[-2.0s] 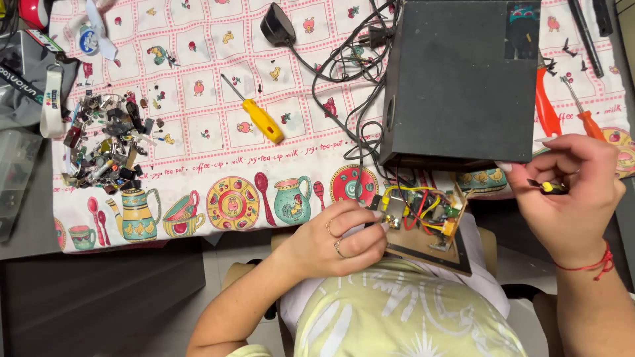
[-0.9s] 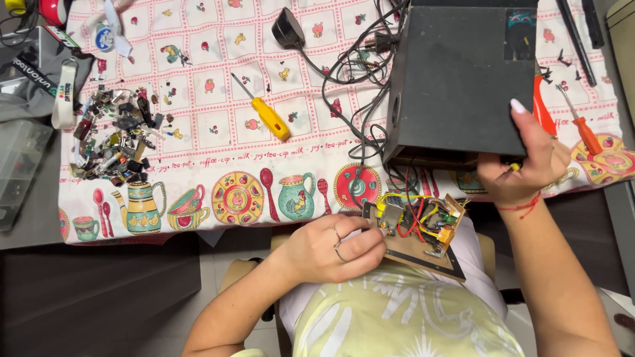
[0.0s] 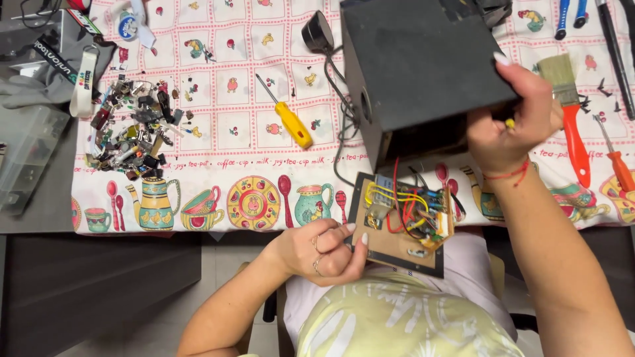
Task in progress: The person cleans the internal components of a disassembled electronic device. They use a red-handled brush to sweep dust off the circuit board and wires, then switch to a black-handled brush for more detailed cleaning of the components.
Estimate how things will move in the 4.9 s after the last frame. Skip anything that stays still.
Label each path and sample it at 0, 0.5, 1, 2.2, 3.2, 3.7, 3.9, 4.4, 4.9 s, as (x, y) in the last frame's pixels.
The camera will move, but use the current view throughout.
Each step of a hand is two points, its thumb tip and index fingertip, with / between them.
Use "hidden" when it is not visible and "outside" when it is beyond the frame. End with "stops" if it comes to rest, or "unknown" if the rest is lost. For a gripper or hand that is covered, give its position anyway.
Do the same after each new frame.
black speaker box: (427, 74) (390, 26) (376, 9) (383, 33) (375, 40) stops
panel with circuit board and wires: (400, 222) (384, 167) (394, 162) (407, 174) (399, 179) (401, 176) (398, 172) (370, 179) (359, 179)
black and yellow precision screwdriver: (509, 124) (458, 24) outside (449, 54) (470, 180) (460, 196) (453, 201) (408, 233) (423, 214)
left hand: (358, 246)/(362, 245) (352, 189)/(352, 195) (372, 193)/(369, 200) (389, 213)/(383, 218) (367, 197)/(350, 181) (351, 195)/(348, 160) (360, 223)/(336, 144) (381, 227)/(317, 142) (375, 235)/(339, 165)
right hand: (492, 97)/(505, 66) (443, 21)/outside outside (423, 46)/(433, 3) (438, 174)/(431, 157) (442, 178)/(439, 162) (436, 189)/(454, 190) (394, 205)/(392, 197) (398, 202)/(396, 191)

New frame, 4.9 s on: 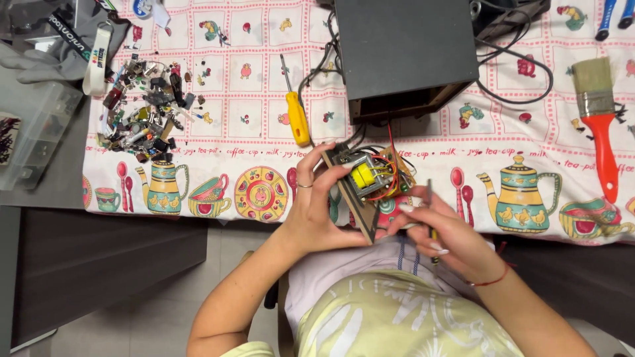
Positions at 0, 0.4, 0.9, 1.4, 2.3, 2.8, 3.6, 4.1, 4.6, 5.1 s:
black speaker box: (406, 55) (406, 55) (406, 55) (406, 55) (401, 11) (399, 15) (332, 31) (323, 31) stops
panel with circuit board and wires: (367, 185) (353, 187) stops
black and yellow precision screwdriver: (432, 226) (483, 177) (505, 155) (511, 158) stops
left hand: (380, 244)/(348, 170) (370, 237)/(321, 177) (368, 233)/(318, 172) (369, 231)/(317, 170) (373, 235)/(321, 168) (371, 233)/(321, 167) (371, 233)/(320, 169) (372, 239)/(322, 169) (373, 231)/(322, 172) (370, 232)/(321, 171)
right hand: (407, 209)/(405, 197) (474, 186)/(481, 167) (520, 168)/(521, 151) outside (427, 100)/(449, 117) (434, 89)/(448, 109) (382, 87)/(392, 100) (380, 107)/(412, 123) (554, 217)/(548, 213) (434, 247)/(469, 262)

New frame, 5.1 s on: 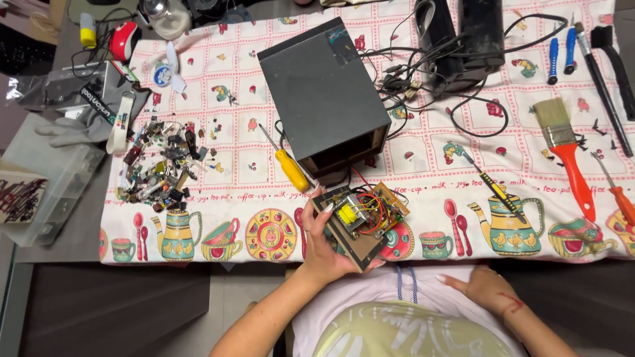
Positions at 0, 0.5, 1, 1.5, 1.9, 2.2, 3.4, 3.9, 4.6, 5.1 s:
red-handled paintbrush: (565, 153) (565, 153) (565, 153) (565, 153) (565, 153) (565, 153) (566, 150) (528, 171) (422, 232) (402, 232)
right hand: (440, 277)/(476, 291) (431, 253)/(444, 218) (436, 267)/(440, 246) (429, 260)/(441, 236) (429, 244)/(441, 232) (441, 244)/(453, 243) (580, 201)/(587, 200) unknown

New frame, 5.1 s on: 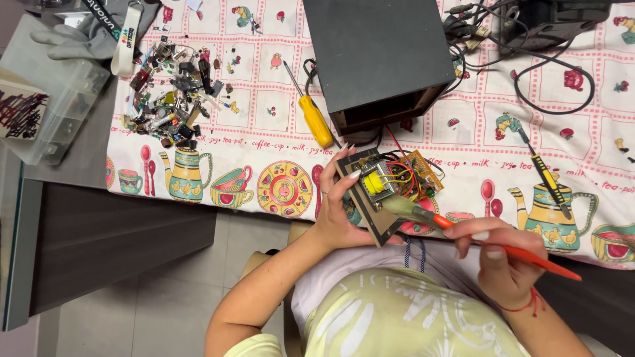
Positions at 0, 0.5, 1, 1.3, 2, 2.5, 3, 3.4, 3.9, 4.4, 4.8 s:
red-handled paintbrush: (456, 228) (454, 242) (457, 253) (448, 193) (407, 129) (426, 110) (403, 135) (412, 128) (455, 216) (461, 235) (465, 241)
left hand: (397, 245)/(355, 177) (398, 244)/(356, 178) (398, 245)/(355, 178) (397, 245)/(343, 170) (395, 246)/(342, 167) (395, 245)/(338, 166) (395, 244)/(336, 165) (394, 244)/(337, 166) (394, 245)/(339, 166) (395, 244)/(343, 168) (398, 243)/(348, 173)
right hand: (495, 250)/(480, 254) (495, 266)/(485, 266) (490, 263)/(473, 259) (507, 213)/(459, 196) (444, 98)/(430, 107) (472, 71)/(449, 86) (444, 106)/(426, 115) (457, 92)/(434, 107) (555, 210)/(497, 209) (523, 248)/(498, 254) (512, 271)/(491, 261)

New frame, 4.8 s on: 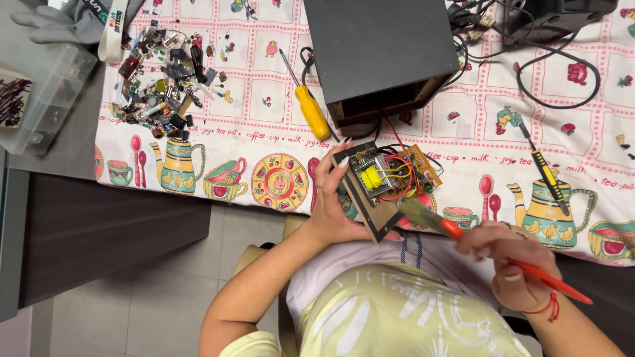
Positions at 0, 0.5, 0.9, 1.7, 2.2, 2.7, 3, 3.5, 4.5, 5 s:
panel with circuit board and wires: (384, 184) (384, 185) (385, 186) (378, 187) (377, 186) (374, 186) (373, 187) (374, 187) (366, 186) (365, 187)
red-handled paintbrush: (466, 239) (469, 249) (463, 255) (463, 222) (458, 226) (454, 225) (453, 223) (493, 219) (461, 195) (448, 151)
left hand: (395, 239)/(345, 166) (395, 240)/(348, 166) (395, 240)/(350, 167) (385, 240)/(339, 172) (389, 239)/(338, 173) (385, 222)/(338, 170) (383, 214)/(339, 170) (380, 241)/(337, 175) (368, 235)/(317, 170) (365, 234)/(317, 169)
right hand: (510, 270)/(489, 259) (512, 279)/(494, 278) (492, 261)/(473, 257) (436, 186)/(437, 203) (433, 191)/(427, 205) (431, 191)/(429, 207) (431, 192)/(428, 203) (518, 174)/(487, 189) (500, 186)/(474, 201) (491, 150)/(473, 153)

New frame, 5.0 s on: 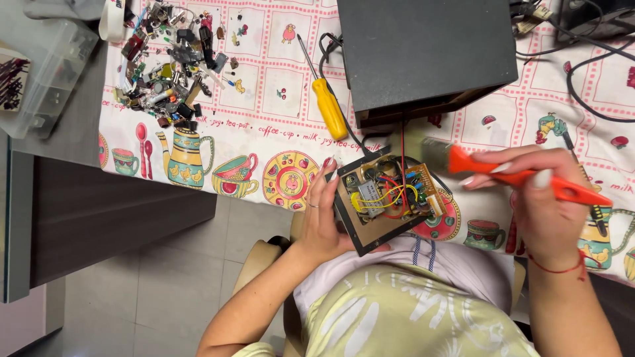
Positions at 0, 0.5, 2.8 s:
panel with circuit board and wires: (387, 198) (392, 200) (428, 189)
red-handled paintbrush: (486, 169) (536, 160) (593, 226)
left hand: (384, 247)/(335, 178) (391, 254)/(340, 183) (410, 234)/(376, 198)
right hand: (540, 174)/(514, 172) (593, 168)/(545, 152) (634, 226)/(621, 235)

